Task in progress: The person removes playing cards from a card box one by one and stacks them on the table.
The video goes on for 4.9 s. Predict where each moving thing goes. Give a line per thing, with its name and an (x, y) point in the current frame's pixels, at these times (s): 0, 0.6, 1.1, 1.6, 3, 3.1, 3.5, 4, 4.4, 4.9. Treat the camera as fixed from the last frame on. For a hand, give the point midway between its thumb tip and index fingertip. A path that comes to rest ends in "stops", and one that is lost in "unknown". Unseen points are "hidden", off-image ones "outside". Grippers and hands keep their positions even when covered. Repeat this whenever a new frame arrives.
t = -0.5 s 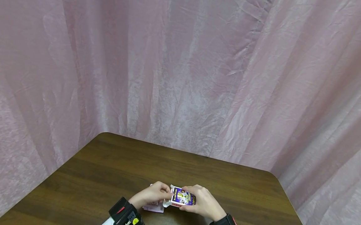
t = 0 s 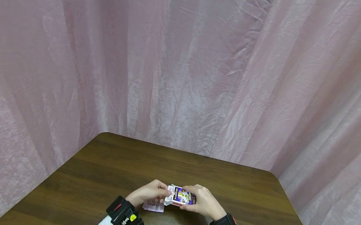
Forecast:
red-patterned playing card: (170, 190) (167, 190) (165, 186) (152, 189) (154, 203) stops
red-patterned playing card: hidden hidden hidden hidden hidden hidden (169, 190) (167, 190) (164, 187) (157, 181)
left hand: (167, 196) (163, 190) (156, 183) (152, 177) (170, 194) (170, 195) (169, 195) (165, 191) (158, 186) (150, 179)

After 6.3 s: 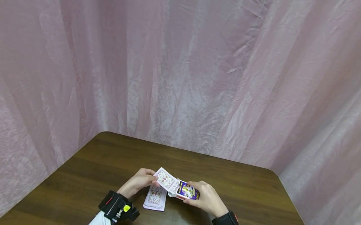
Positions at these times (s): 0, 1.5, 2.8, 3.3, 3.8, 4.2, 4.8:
red-patterned playing card: (165, 179) (155, 179) (156, 198) (156, 198) hidden hidden hidden
red-patterned playing card: (174, 186) (172, 184) (169, 186) (157, 177) (154, 193) (152, 195) (152, 199)
left hand: (157, 178) (148, 175) (162, 184) (151, 173) (152, 180) (154, 181) (156, 180)

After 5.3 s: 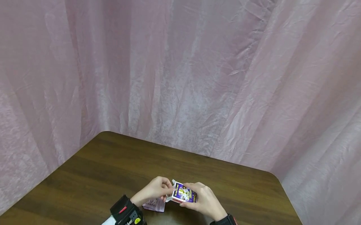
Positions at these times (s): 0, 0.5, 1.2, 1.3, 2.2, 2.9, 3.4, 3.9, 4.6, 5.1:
red-patterned playing card: hidden (171, 187) (160, 178) (157, 179) (155, 193) (154, 200) (154, 200) (154, 200) (154, 200) hidden
red-patterned playing card: hidden hidden hidden hidden hidden hidden hidden (169, 185) (156, 177) (155, 193)
left hand: (172, 190) (169, 190) (153, 175) (151, 175) (151, 184) (172, 188) (170, 193) (164, 186) (151, 170) (152, 182)

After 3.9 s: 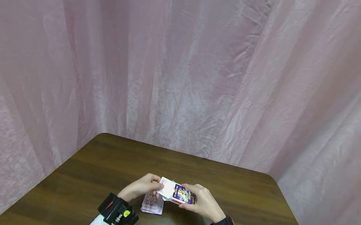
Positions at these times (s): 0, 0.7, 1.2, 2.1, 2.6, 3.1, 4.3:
red-patterned playing card: (166, 187) (154, 179) (153, 195) (152, 205) (152, 205) (152, 205) hidden
red-patterned playing card: hidden hidden hidden hidden hidden (165, 190) (150, 193)
left hand: (162, 188) (149, 172) (150, 185) (170, 191) (168, 195) (161, 189) (149, 182)

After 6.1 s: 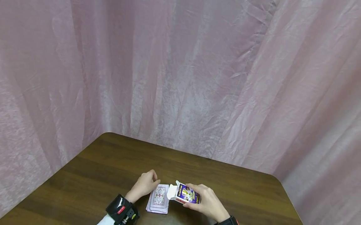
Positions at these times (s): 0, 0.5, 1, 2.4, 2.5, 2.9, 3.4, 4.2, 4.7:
red-patterned playing card: hidden hidden (171, 188) (158, 192) (158, 194) (159, 194) (158, 200) stops
left hand: (158, 183) (172, 193) (170, 190) (154, 182) (154, 183) (154, 186) (158, 182) (173, 192) (171, 194)

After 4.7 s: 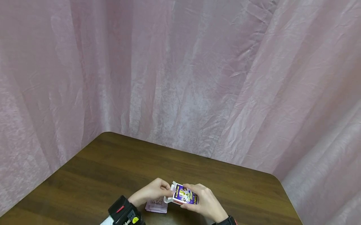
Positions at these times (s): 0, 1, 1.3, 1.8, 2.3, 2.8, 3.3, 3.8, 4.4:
red-patterned playing card: hidden (163, 182) (157, 180) (157, 195) (158, 196) (156, 203) stops
red-patterned playing card: hidden hidden hidden hidden hidden hidden (172, 189) (170, 187) (157, 185)
left hand: (170, 194) (156, 177) (153, 173) (153, 183) (153, 183) (173, 190) (170, 196) (165, 188) (154, 174)

